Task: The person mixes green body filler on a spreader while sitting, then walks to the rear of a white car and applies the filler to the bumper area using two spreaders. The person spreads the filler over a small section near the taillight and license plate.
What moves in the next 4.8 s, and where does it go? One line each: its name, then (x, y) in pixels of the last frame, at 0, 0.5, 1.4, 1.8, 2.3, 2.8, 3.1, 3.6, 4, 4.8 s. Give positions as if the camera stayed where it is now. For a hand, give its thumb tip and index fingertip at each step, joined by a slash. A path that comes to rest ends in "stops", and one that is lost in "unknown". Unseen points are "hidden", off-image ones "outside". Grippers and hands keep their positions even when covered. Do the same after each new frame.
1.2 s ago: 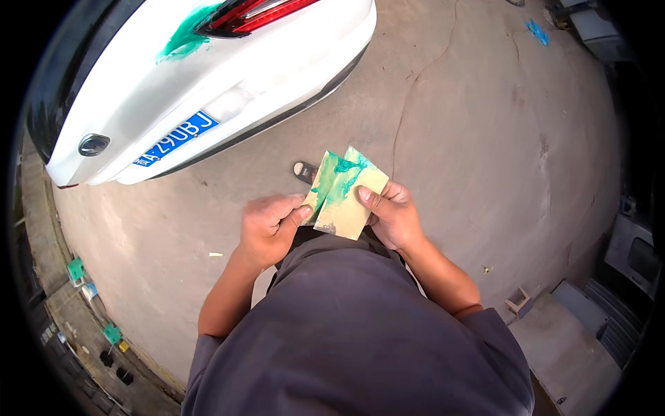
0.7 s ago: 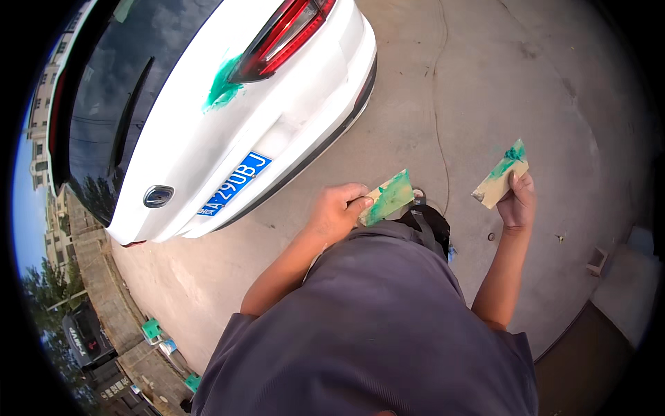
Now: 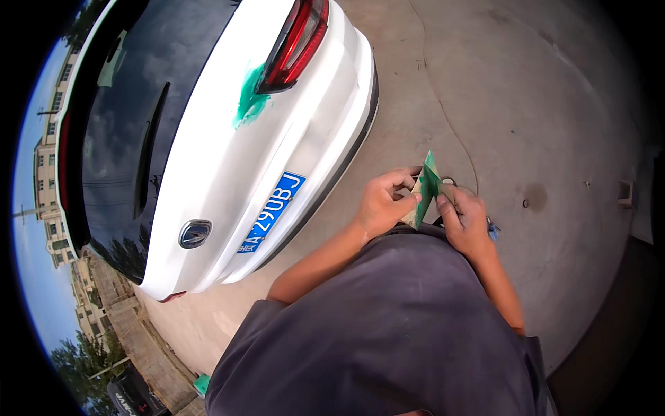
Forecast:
green-stained filler spreader: (420, 192) (387, 169) (418, 186) (445, 201) (504, 203) (535, 195) (554, 193) (548, 176) (551, 179) (567, 175)
green-stained filler spreader: (433, 183) (372, 212) (454, 198) (453, 176) (513, 160) (548, 143) (536, 145) (590, 153) (572, 186) (614, 162)
left hand: (416, 191)/(417, 190) (371, 150)/(392, 126) (413, 188)/(409, 149) (446, 173)/(457, 151) (511, 214)/(504, 186) (539, 184)/(536, 182) (554, 169)/(551, 173) (545, 164)/(539, 164) (546, 166)/(540, 166) (562, 164)/(555, 161)
right hand: (442, 198)/(443, 197) (388, 232)/(386, 205) (450, 195)/(441, 199) (446, 211)/(446, 197) (513, 163)/(507, 162) (561, 122)/(540, 120) (542, 139)/(521, 136) (593, 165)/(590, 150) (563, 195)/(570, 183) (622, 177)/(608, 165)

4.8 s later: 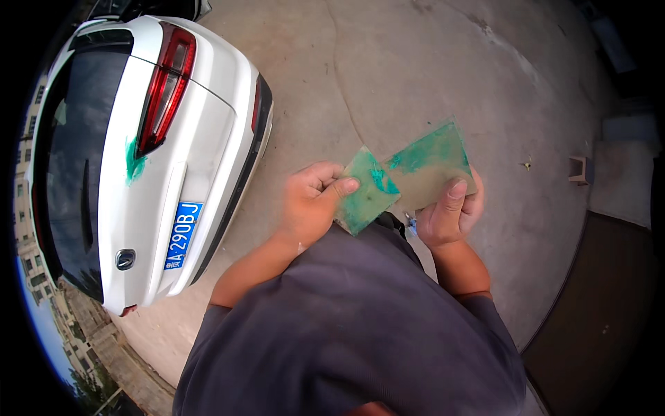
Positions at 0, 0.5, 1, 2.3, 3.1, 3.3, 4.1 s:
green-stained filler spreader: (364, 191) (351, 118) (344, 27) outside outside outside outside
green-stained filler spreader: (430, 166) (376, 137) (405, 63) outside outside outside outside
left hand: (349, 180)/(345, 177) (343, 106)/(342, 111) (335, 12)/(345, 19) outside outside outside outside
right hand: (441, 188)/(422, 171) (396, 122)/(391, 130) (384, 30)/(381, 32) outside outside outside outside

